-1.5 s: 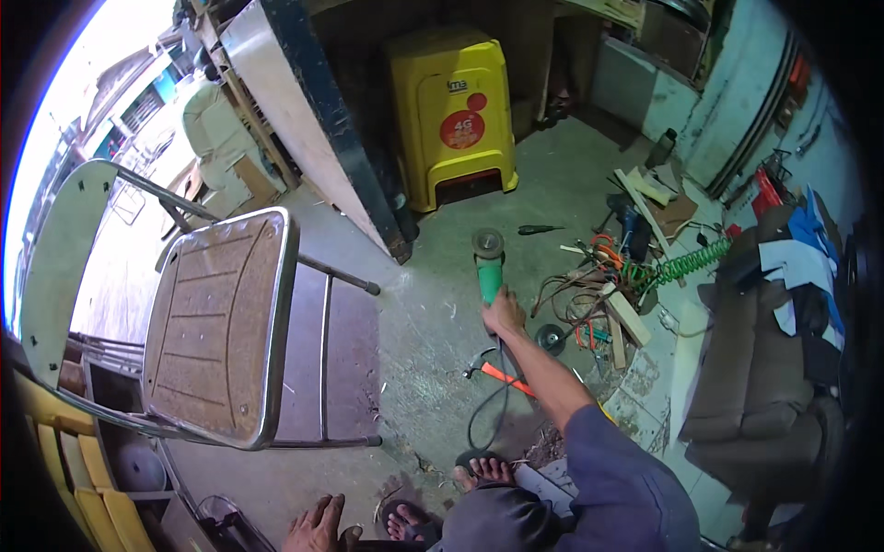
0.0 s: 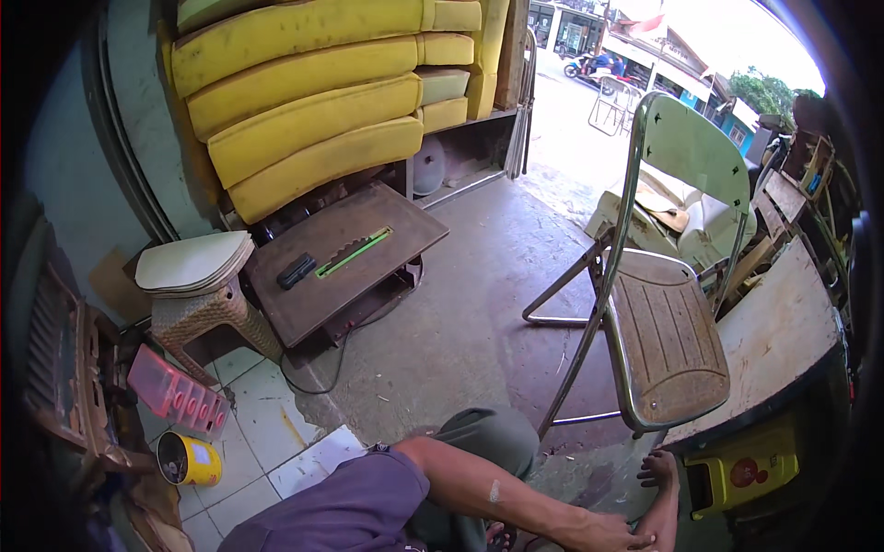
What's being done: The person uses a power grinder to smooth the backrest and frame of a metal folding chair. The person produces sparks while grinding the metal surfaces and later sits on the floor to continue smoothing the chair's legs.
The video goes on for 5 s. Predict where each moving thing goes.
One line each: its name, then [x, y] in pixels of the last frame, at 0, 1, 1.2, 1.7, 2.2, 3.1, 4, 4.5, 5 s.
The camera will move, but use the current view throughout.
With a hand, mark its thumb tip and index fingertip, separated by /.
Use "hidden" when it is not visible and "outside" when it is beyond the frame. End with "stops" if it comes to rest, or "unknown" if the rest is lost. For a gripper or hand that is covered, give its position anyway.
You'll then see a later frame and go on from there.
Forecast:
left hand: outside [587, 547]/[641, 546] [586, 540]/[643, 547] [594, 545]/[645, 550] [596, 543]/[644, 544] [597, 543]/[643, 545] [594, 546]/[641, 544] [585, 548]/[633, 546] [510, 492]/[528, 490]
right hand: [645, 459]/[645, 458] [632, 454]/[632, 454] [632, 451]/[633, 451] [634, 456]/[634, 456] [632, 456]/[631, 456] [632, 456]/[631, 455] [630, 456]/[631, 457] [630, 455]/[628, 459] [568, 531]/[574, 524]

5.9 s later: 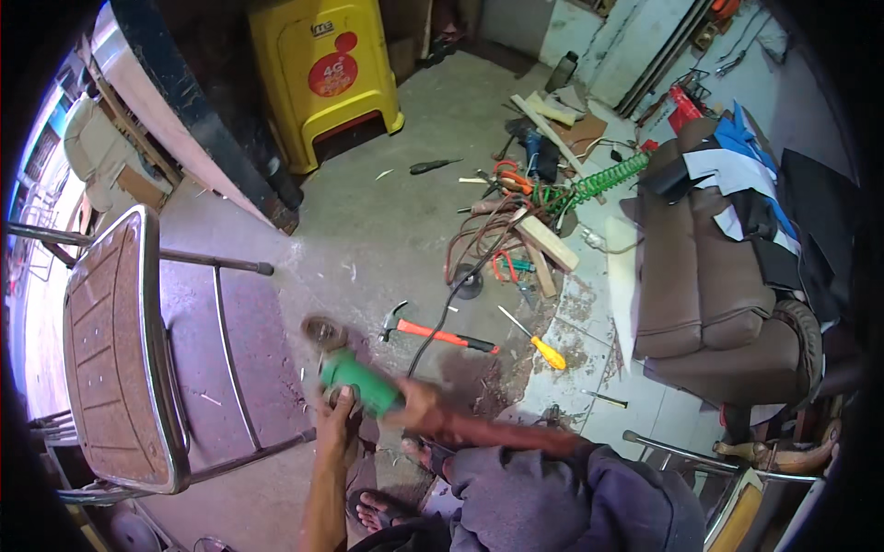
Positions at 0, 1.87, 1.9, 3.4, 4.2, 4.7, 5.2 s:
green angle grinder: [362, 382] [392, 486] [392, 489] [397, 491] [394, 486] [392, 488] [387, 486]
worn flap disc with blue label: [325, 331] [333, 429] [332, 433] [380, 421] [381, 416] [372, 421] [363, 423]
left hand: [339, 391]/[328, 379] [376, 454]/[353, 438] [379, 455]/[357, 438] [393, 448]/[364, 433] [393, 447]/[364, 433] [387, 448]/[362, 436] [382, 450]/[360, 435]
right hand: [383, 421]/[387, 384] [326, 449]/[326, 427] [331, 455]/[330, 434] [355, 426]/[340, 407] [371, 427]/[358, 415] [365, 430]/[352, 417] [358, 431]/[348, 417]

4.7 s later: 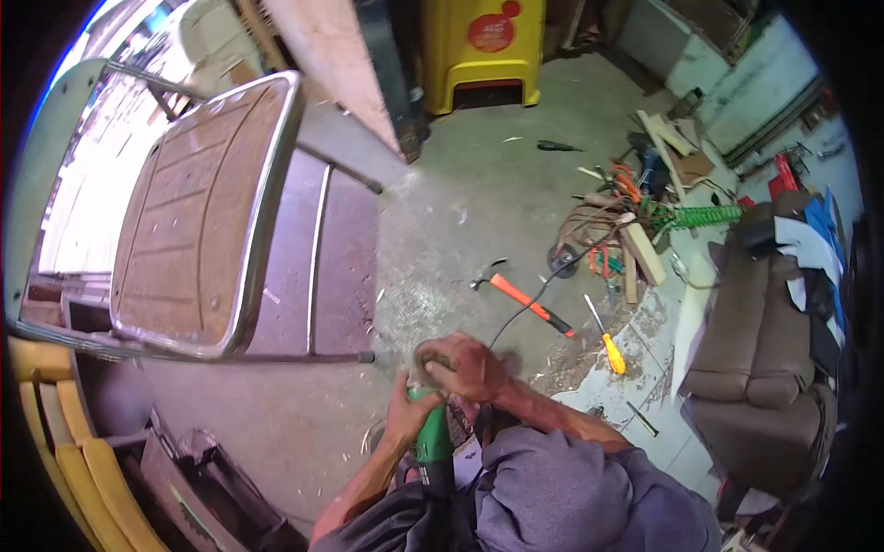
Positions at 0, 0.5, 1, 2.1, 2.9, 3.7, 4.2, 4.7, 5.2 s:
green angle grinder: [432, 433] [427, 430] [425, 430] [425, 429] hidden hidden hidden [376, 302] [362, 282]
worn flap disc with blue label: [434, 363] [424, 362] [423, 364] [422, 360] hidden hidden [513, 219] [525, 158] [525, 158]
left hand: [441, 393]/[418, 375] [435, 393]/[417, 373] [433, 393]/[414, 370] [432, 393]/[414, 372] [436, 355]/[416, 333] [427, 324]/[411, 302] [417, 322]/[406, 298] [394, 314]/[373, 261] [405, 304]/[375, 270]
right hand: [432, 366]/[424, 349] [424, 365]/[420, 349] [424, 363]/[418, 342] [424, 366]/[422, 352] [423, 356]/[419, 342] [436, 327]/[443, 316] [472, 320]/[479, 316] [548, 283]/[550, 283] [561, 256]/[564, 249]

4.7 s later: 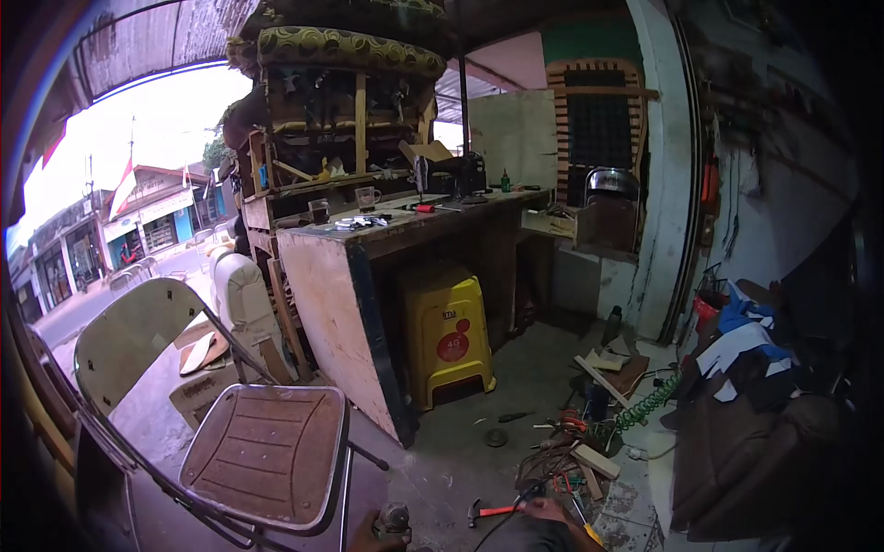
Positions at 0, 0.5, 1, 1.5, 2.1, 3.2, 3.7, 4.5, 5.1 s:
green angle grinder: [392, 531] [387, 510] [380, 479] [416, 508] [405, 521] [413, 513] [414, 505] [419, 526] [513, 526]
thin brown grinding disc: [536, 495] [536, 495] [536, 495] [536, 495] [536, 495] [536, 495] [548, 501] [497, 496] [500, 478]
tangled brown cable: [547, 465] [547, 465] [547, 465] [547, 465] [600, 437] [608, 450] stops
left hand: [406, 537]/[388, 508] [413, 534]/[389, 515] [405, 470]/[357, 448] [397, 472]/[345, 457] [383, 484]/[350, 479] [407, 490]/[384, 488] [410, 488]/[392, 485] [405, 487]/[395, 492] [512, 496]/[499, 497]
right hand: [518, 508]/[523, 509] [533, 490]/[535, 485] [514, 500]/[515, 492] [623, 453]/[622, 464] [635, 405]/[639, 404] [556, 454]/[560, 452] [563, 485]/[563, 483] [512, 477]/[502, 478] [523, 488]/[505, 474]

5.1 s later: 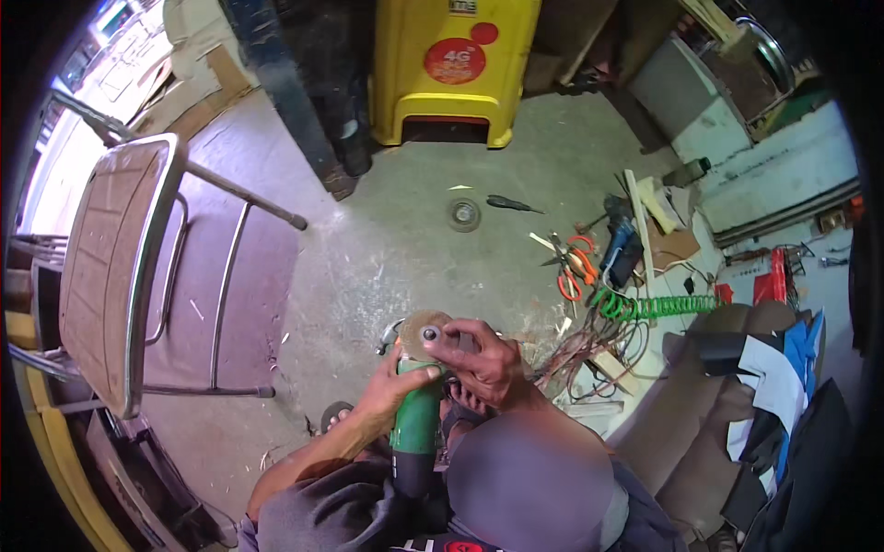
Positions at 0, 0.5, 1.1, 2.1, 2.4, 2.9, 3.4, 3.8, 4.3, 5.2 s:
green angle grinder: [416, 414] [399, 420] [402, 421] [425, 405] [421, 405] [400, 417] stops
thin brown grinding disc: [428, 335] [401, 338] [374, 357] [363, 360] [353, 361] [374, 350] [374, 351] [395, 341] stops
left hand: [433, 372]/[424, 346] [415, 376]/[394, 343] [418, 374]/[407, 341] [431, 362]/[412, 328] [428, 364]/[406, 328] [417, 375]/[407, 343] stops
right hand: [454, 370]/[432, 345] [441, 379]/[409, 352] [440, 339]/[425, 324] [420, 339]/[400, 327] [415, 342]/[394, 327] [405, 343]/[415, 331] [429, 342]/[418, 324] [434, 346]/[422, 336] [439, 339]/[422, 331] [436, 336]/[417, 326]

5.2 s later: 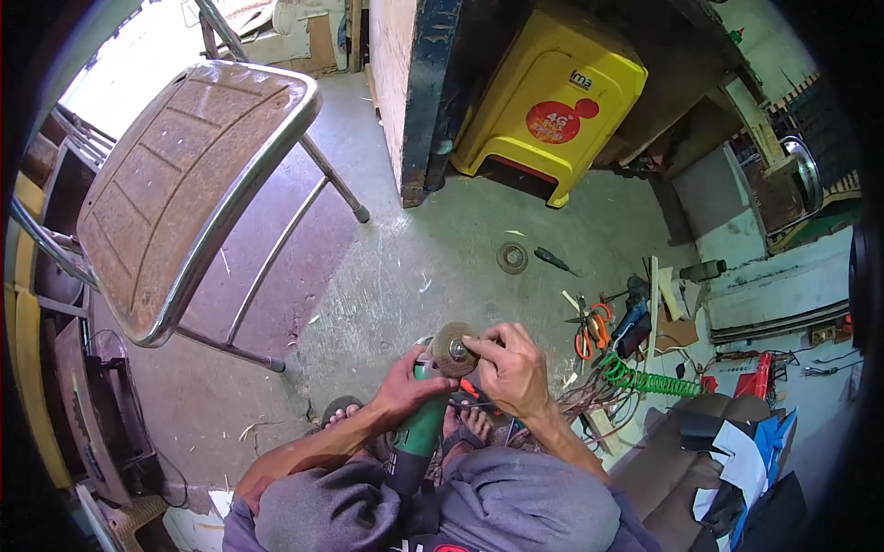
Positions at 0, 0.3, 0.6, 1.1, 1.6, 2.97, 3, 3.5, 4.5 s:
green angle grinder: [421, 425] [422, 427] [423, 411] [426, 344] [466, 156] hidden hidden hidden hidden
thin brown grinding disc: [456, 348] [458, 353] [449, 346] [444, 311] [419, 14] hidden hidden hidden hidden
metal folding chair: [191, 196] [191, 196] [191, 196] [191, 196] [191, 196] [261, 280] [239, 285] [256, 260] [256, 260]
left hand: [454, 384]/[444, 357] [452, 388]/[443, 359] [448, 378]/[432, 350] [459, 353]/[440, 317] [492, 70]/[437, 34] unknown
right hand: [489, 356]/[476, 344] [486, 359]/[477, 342] [431, 342]/[434, 310] [427, 312]/[438, 278] [510, 229]/[410, 249] unknown

